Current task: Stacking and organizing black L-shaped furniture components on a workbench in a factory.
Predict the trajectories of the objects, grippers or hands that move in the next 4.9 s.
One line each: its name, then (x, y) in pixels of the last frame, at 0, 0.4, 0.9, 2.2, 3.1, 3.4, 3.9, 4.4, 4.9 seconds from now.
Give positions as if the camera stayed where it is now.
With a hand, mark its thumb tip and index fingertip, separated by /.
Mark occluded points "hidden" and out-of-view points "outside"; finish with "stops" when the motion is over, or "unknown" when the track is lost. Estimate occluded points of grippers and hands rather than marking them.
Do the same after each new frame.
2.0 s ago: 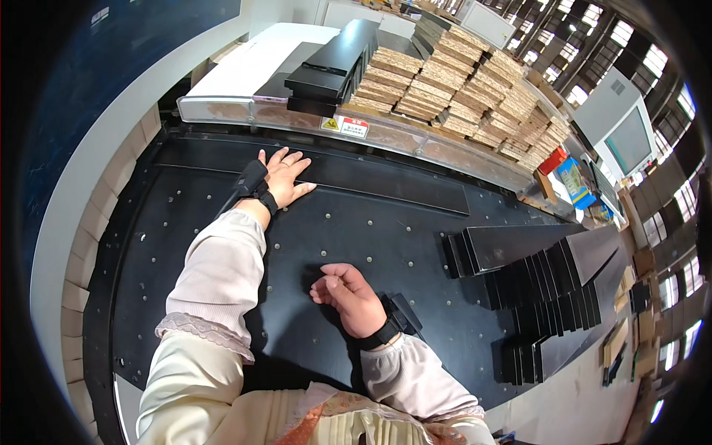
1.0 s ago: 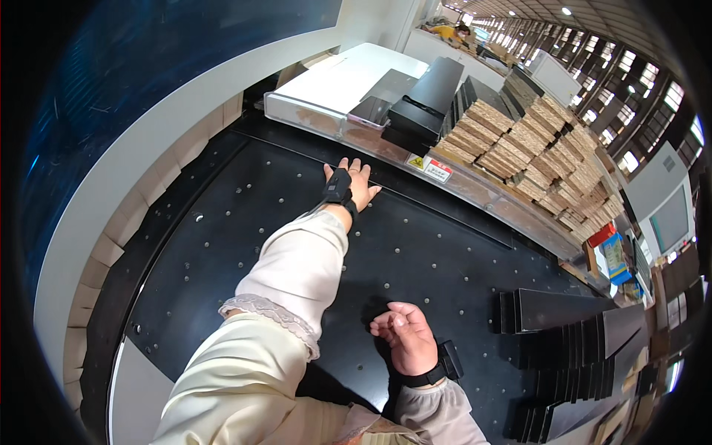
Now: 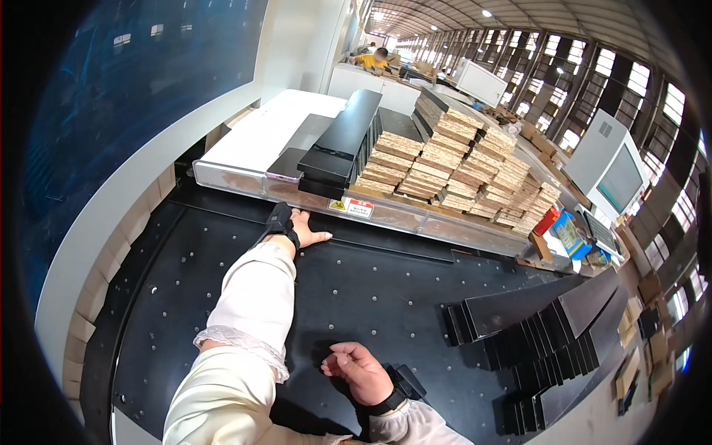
long black laminated board: (319, 227) (310, 264) (324, 273) (288, 254) (309, 254) (307, 226) (319, 227) stops
left hand: (329, 237)/(307, 209) (309, 290)/(300, 246) (292, 290)/(293, 254) (327, 248)/(310, 238) (343, 279)/(330, 246) (322, 239)/(310, 217) (321, 244)/(310, 219) unknown

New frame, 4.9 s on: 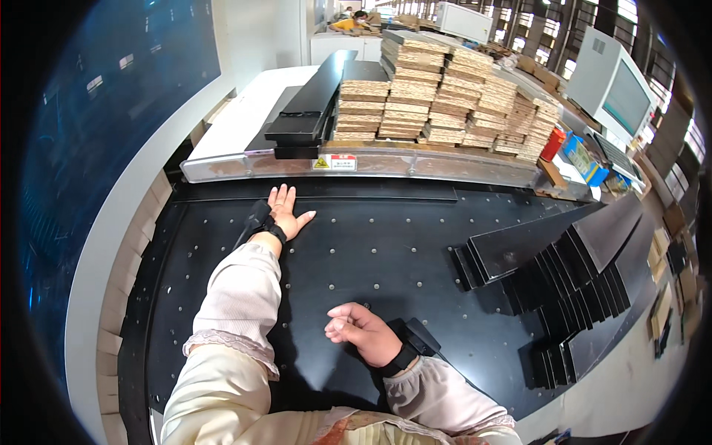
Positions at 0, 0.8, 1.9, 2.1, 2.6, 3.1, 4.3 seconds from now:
left hand: (311, 215)/(291, 188) (417, 367)/(407, 314) (377, 370)/(384, 351) (376, 362)/(386, 338) (380, 377)/(404, 352) (370, 380)/(396, 349) (376, 371)/(386, 351)
right hand: (338, 323)/(330, 316) (384, 305)/(375, 288) (341, 381)/(327, 385) (351, 375)/(338, 380) (350, 370)/(336, 374) (351, 368)/(337, 372) (340, 367)/(328, 369)

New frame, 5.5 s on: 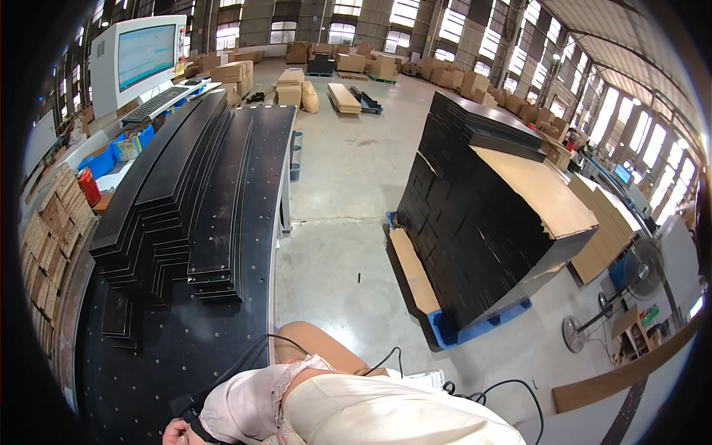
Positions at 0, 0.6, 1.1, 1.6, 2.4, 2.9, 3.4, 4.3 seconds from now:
left hand: (186, 440)/(177, 431) (183, 436)/(176, 430) (175, 433)/(172, 429) (173, 435)/(171, 433) (165, 431)/(168, 432) (167, 430)/(174, 434) (161, 432)/(170, 437) (182, 422)/(187, 428)
right hand: outside outside outside outside outside outside outside (136, 425)/(140, 429)

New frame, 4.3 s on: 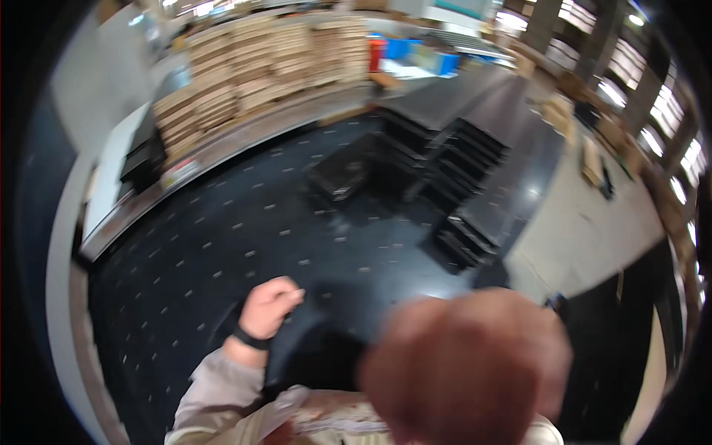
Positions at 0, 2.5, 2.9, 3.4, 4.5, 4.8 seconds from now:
long black laminated board: hidden hidden (133, 233) (133, 233) (207, 281) (183, 306)
left hand: (299, 299)/(297, 306) (294, 285)/(301, 281) (296, 293)/(299, 281) (250, 247)/(245, 238) (183, 398)/(145, 368) outside/(154, 438)
right hand: (510, 399)/(491, 400) (276, 269)/(273, 272) (284, 260)/(280, 261) (292, 256)/(288, 258) (236, 290)/(234, 298) (198, 316)/(194, 306)

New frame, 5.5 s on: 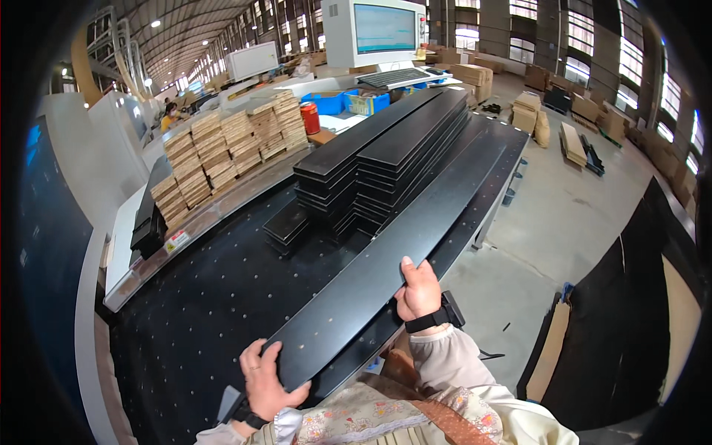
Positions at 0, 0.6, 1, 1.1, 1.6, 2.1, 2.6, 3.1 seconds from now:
long black laminated board: (400, 245) (440, 186) (425, 187) (425, 184) (418, 177) (432, 187) (432, 182) (431, 181)
left hand: (301, 386)/(275, 345) (408, 270)/(402, 228) (309, 244)/(298, 214) (290, 239)/(275, 211) (322, 255)/(314, 226) (400, 274)/(399, 249) (394, 274)/(393, 249) (294, 243)/(271, 219)
right hand: (406, 256)/(401, 250) (402, 257)/(413, 234) (400, 251)/(411, 228) (404, 247)/(416, 226) (380, 250)/(378, 235) (440, 260)/(441, 248) (431, 269)/(451, 250) (416, 308)/(424, 285)

